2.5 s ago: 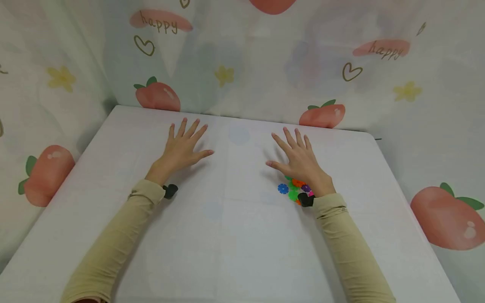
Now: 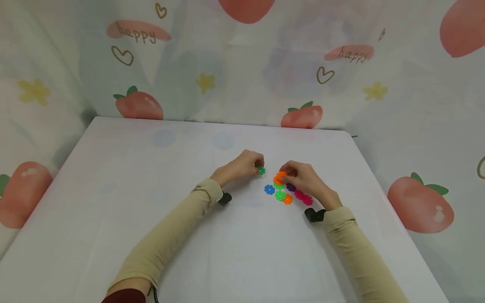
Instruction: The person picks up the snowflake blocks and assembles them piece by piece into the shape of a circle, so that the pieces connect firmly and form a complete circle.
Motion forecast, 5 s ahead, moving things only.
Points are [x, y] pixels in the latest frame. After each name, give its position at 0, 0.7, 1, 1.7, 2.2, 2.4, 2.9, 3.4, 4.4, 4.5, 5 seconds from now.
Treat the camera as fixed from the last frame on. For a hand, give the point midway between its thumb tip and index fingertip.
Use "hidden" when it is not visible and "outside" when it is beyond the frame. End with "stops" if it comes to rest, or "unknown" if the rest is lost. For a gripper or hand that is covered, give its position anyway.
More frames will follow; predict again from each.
dark green snowflake block: [261, 170] [236, 162] [235, 160] [230, 156] [229, 156] [225, 164] [219, 166] [218, 167] [219, 165] [220, 165] [222, 167]
orange snowflake block: [281, 176] [254, 162] [244, 159] [236, 157] [235, 156] [231, 160] [222, 160] [222, 159] [223, 158] [222, 158] [226, 159]
dark green snowflake block: [287, 170] [287, 170] [287, 170] [287, 170] [287, 170] [287, 170] [287, 170] [287, 170] [280, 164] [274, 162] [252, 161]
left hand: [269, 171] [244, 163] [242, 161] [237, 157] [238, 156] [237, 157] [229, 159] [229, 158] [230, 157] stops
right hand: [289, 175] [263, 162] [253, 157] [245, 155] [244, 153] [240, 154] [249, 158] [285, 162] [287, 163] [282, 161] [261, 160]

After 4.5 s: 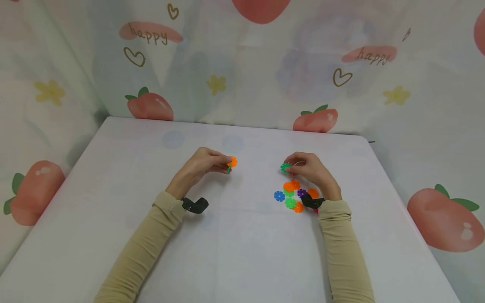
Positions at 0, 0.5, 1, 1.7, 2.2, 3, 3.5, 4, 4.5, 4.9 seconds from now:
dark green snowflake block: [229, 169] [232, 171] [236, 173] [232, 172] [231, 171] [227, 171] [222, 179] stops
orange snowflake block: [232, 162] [236, 164] [239, 166] [237, 166] [237, 165] [233, 165] [226, 173] stops
dark green snowflake block: [286, 167] [263, 165] [249, 165] [246, 165] [246, 162] [240, 162] [233, 166] [231, 164] stops
right hand: [294, 166] [272, 165] [258, 166] [254, 165] [254, 163] [248, 163] [245, 164] [283, 177] [298, 185] [298, 185]

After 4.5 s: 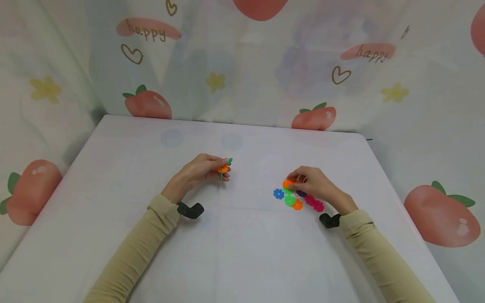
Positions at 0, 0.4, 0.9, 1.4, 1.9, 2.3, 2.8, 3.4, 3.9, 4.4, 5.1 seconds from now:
dark green snowflake block: [221, 176] [221, 176] [222, 177] [222, 176] [222, 174] [220, 175] [225, 174] [230, 186] [228, 184] stops
orange snowflake block: [224, 169] [224, 169] [225, 169] [225, 168] [225, 168] [225, 170] [228, 169] [225, 179] [223, 176] stops
dark green snowflake block: [230, 161] [230, 160] [231, 161] [231, 161] [232, 162] [231, 164] [234, 162] [226, 171] stops
orange snowflake block: [288, 183] [288, 182] [273, 174] [251, 163] [238, 159] [238, 161] [239, 156] [229, 165] [226, 160] [229, 161] [230, 162]
right hand: [297, 183] [297, 183] [282, 171] [260, 163] [247, 158] [246, 158] [249, 154] [244, 160] [272, 165] [296, 175] [303, 182]

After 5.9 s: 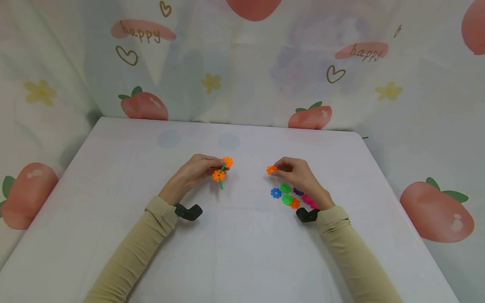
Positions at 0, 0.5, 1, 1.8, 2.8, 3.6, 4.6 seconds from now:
orange snowflake block: [219, 175] [219, 176] [217, 176] [218, 183] stops
dark green snowflake block: [224, 167] [224, 169] [222, 170] [222, 176] stops
orange snowflake block: [227, 162] [229, 163] [228, 165] [227, 172] [223, 172] stops
orange snowflake block: [271, 169] [247, 164] [237, 163] [232, 166] [228, 166] stops
orange snowflake block: [308, 189] [308, 189] [308, 189] [308, 189] hidden [309, 187] [281, 171]
right hand: [281, 172] [258, 165] [247, 164] [243, 166] [283, 177] [320, 188] [290, 171]

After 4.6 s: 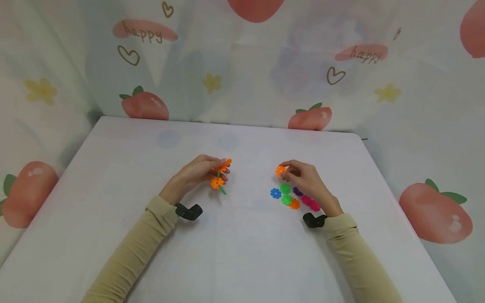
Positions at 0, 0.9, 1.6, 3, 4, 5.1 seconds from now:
dark green snowflake block: [223, 190] [220, 193] [218, 194] [227, 205] stops
orange snowflake block: [217, 183] [216, 183] [214, 185] [220, 198] stops
dark green snowflake block: [219, 174] [219, 176] [218, 176] [220, 189] stops
orange snowflake block: [222, 169] [224, 172] [223, 172] [220, 180] stops
orange snowflake block: [228, 162] [231, 165] [230, 166] [225, 173] stops
orange snowflake block: [281, 171] [241, 163] [239, 164] [232, 169] stops
orange snowflake block: [294, 204] [294, 204] [294, 204] [294, 204] [294, 204] [284, 181]
right hand: [290, 171] [250, 161] [248, 160] [246, 163] [303, 197] [294, 180]

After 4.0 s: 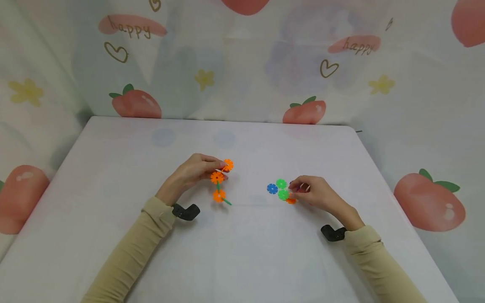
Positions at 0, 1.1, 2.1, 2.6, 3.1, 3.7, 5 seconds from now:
dark green snowflake block: [227, 201] [226, 201] [223, 197] [219, 197] [234, 201] [232, 205] [230, 200]
orange snowflake block: [217, 178] [216, 177] [215, 173] [213, 174] [219, 180] [214, 186] [209, 186]
orange snowflake block: [222, 171] [221, 171] [221, 168] [219, 168] [222, 173] [216, 180] [210, 177]
orange snowflake block: [227, 165] [227, 165] [227, 164] [226, 164] [226, 165] [219, 174] [213, 170]
orange snowflake block: [291, 199] [280, 177] [238, 164] [234, 164] [234, 163] [226, 166] [218, 162]
right hand: [298, 192] [289, 176] [250, 166] [244, 165] [243, 164] [251, 168] [287, 178]

